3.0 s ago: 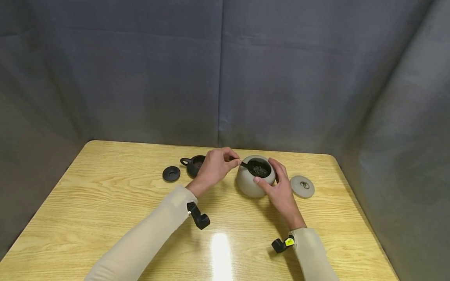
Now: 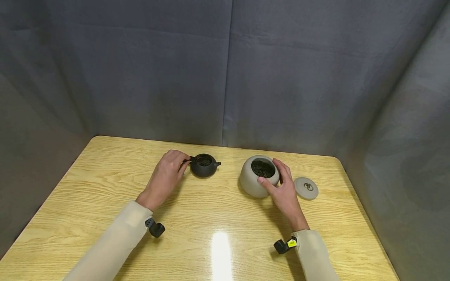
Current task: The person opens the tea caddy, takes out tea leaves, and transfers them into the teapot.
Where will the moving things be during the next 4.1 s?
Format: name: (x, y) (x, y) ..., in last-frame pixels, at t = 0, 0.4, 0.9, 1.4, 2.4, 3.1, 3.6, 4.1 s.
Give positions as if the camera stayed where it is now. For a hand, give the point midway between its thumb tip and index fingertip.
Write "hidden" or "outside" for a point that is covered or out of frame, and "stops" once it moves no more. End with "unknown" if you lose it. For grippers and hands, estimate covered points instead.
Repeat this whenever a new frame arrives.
black tea scoop: (193, 159) (188, 156) (159, 157) (137, 167) (143, 170) stops
left hand: (193, 159) (186, 156) (153, 157) (135, 167) (140, 179) (143, 174) (169, 169) (180, 167)
right hand: (265, 167) (265, 167) (265, 167) (265, 167) (265, 166) (249, 174) (220, 171) (215, 158)

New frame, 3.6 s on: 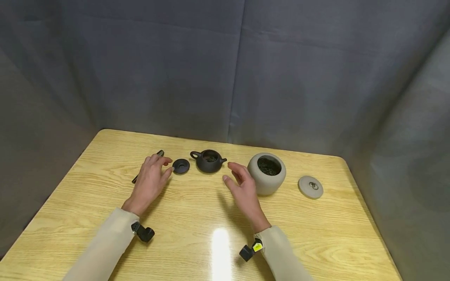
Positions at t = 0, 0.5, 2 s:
small black teapot lid: (181, 166) (182, 166) (199, 156)
left hand: (176, 164) (185, 162) (201, 153)
right hand: (226, 168) (220, 155) (212, 157)

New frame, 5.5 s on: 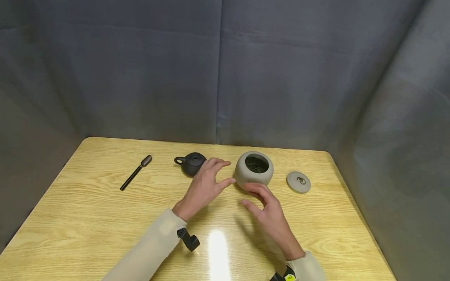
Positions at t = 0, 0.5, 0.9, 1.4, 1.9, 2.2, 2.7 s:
left hand: (233, 169) (241, 168) (247, 165) (252, 163) stops
right hand: (243, 191) (272, 184) (293, 173) (295, 174) (298, 178) stops

